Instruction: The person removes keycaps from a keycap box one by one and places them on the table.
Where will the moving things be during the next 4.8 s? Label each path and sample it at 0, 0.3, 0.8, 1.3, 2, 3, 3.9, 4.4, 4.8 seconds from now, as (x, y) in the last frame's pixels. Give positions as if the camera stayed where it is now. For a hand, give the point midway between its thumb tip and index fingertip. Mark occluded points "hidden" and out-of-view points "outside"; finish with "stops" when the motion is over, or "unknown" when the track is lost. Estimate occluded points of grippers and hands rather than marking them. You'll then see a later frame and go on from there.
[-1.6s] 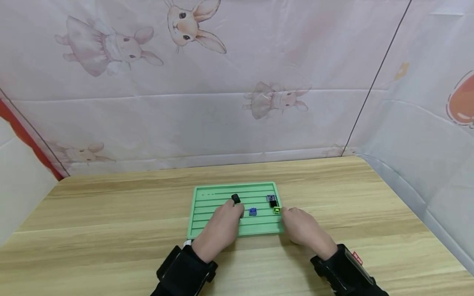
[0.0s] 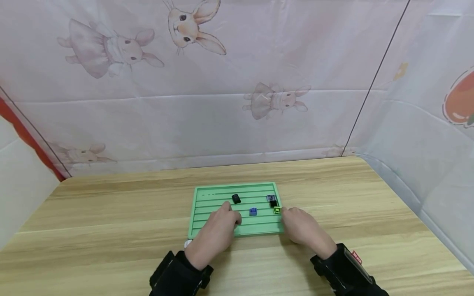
left hand: (234, 223) (234, 225) (234, 226) (234, 227) (237, 231) (235, 234) (238, 232) (236, 233) (234, 232)

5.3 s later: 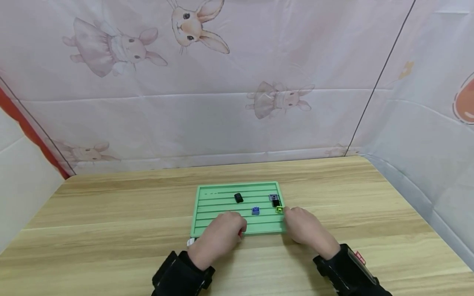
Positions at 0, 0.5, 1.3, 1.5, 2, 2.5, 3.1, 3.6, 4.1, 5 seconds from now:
red keycap: (241, 234) hidden hidden hidden hidden (235, 241) stops
left hand: (235, 234) (233, 239) (234, 240) (233, 239) (235, 238) (231, 239) (223, 215) (216, 208) (219, 209) (237, 192)

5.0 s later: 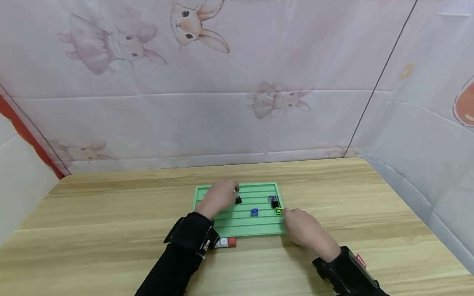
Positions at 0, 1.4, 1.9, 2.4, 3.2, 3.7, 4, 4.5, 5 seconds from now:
wide black keycap: (238, 200) (240, 198) (238, 210) (241, 228) (249, 240) (251, 245) (250, 247) (248, 246) (248, 243)
left hand: (236, 194) (234, 201) (239, 215) (242, 232) (249, 243) (251, 246) (249, 248) (246, 247) (247, 245)

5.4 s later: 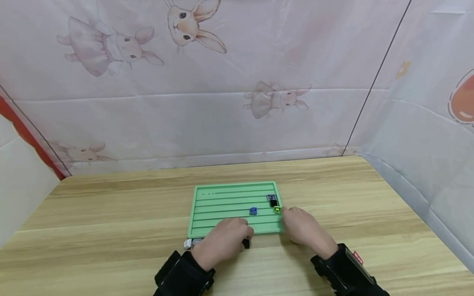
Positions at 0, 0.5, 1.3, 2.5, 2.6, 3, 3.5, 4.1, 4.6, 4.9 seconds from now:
left hand: (243, 243) (242, 242) (242, 239) (231, 220) (231, 221) (230, 221) (224, 220) (201, 220) (187, 224) (186, 226)

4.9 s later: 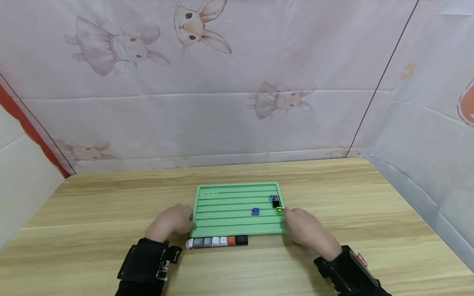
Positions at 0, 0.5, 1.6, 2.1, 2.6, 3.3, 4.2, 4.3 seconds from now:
right hand: (281, 220) (282, 220) (282, 207) (264, 205) (256, 205) (252, 213) stops

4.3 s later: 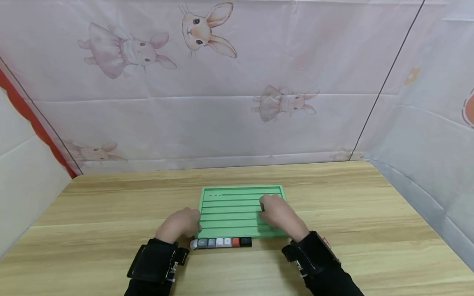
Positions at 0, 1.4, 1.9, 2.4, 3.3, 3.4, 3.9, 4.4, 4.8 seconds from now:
blue keycap: hidden (270, 231) hidden hidden (261, 243) stops
right hand: (258, 215) (268, 231) (266, 238) (261, 239) (257, 241) (257, 243) (259, 245) (259, 243) (259, 241)

